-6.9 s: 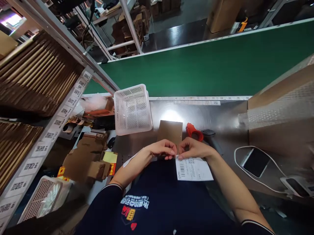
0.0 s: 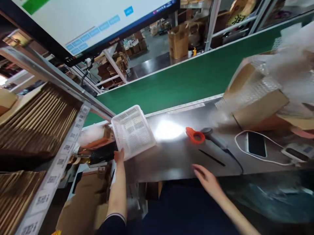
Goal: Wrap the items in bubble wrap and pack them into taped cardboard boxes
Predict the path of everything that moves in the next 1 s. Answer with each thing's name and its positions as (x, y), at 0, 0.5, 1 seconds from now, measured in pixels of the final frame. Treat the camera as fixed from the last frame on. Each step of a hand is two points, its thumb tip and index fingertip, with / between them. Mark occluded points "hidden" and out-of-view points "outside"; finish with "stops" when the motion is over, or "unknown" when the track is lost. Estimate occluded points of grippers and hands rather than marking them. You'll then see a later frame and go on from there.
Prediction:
white plastic basket: (132, 133) (185, 167) outside

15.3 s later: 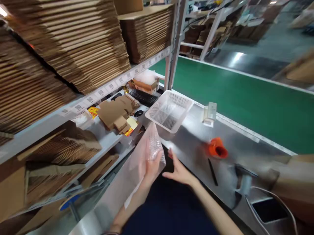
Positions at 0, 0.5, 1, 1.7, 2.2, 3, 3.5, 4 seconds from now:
long bubble wrap strip: (132, 176) (159, 163) (159, 168) (160, 172) (154, 173) (162, 168) (161, 164) (160, 164)
left hand: (160, 152)/(152, 141) (184, 164)/(182, 153) (181, 153)/(179, 145) (174, 148)/(175, 145) (175, 143)/(173, 136) (169, 143)/(171, 136) (168, 141)/(168, 137) (168, 141)/(168, 137)

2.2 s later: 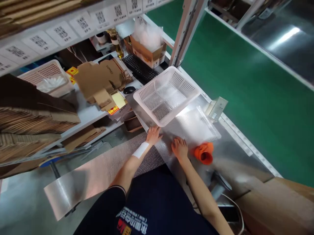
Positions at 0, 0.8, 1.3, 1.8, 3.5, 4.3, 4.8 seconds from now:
black utility knife: (189, 169) (189, 169) (189, 169) (187, 170) (175, 171) (171, 145) (163, 154)
long bubble wrap strip: (130, 160) (139, 156) (140, 153) (139, 152) (142, 152) (101, 169) hidden
short bubble wrap sheet: hidden hidden hidden hidden hidden (188, 133) (176, 137)
left hand: (162, 135)/(161, 127) (155, 133)/(160, 126) (154, 130)/(156, 126) (155, 130)/(157, 126) (154, 130)/(155, 125) (125, 147)/(128, 141) unknown
right hand: (174, 142)/(173, 141) (167, 145)/(166, 145) (176, 154)/(178, 151) (185, 164)/(185, 164) (175, 171)/(175, 167) (169, 148)/(172, 143) (161, 160)/(164, 154)

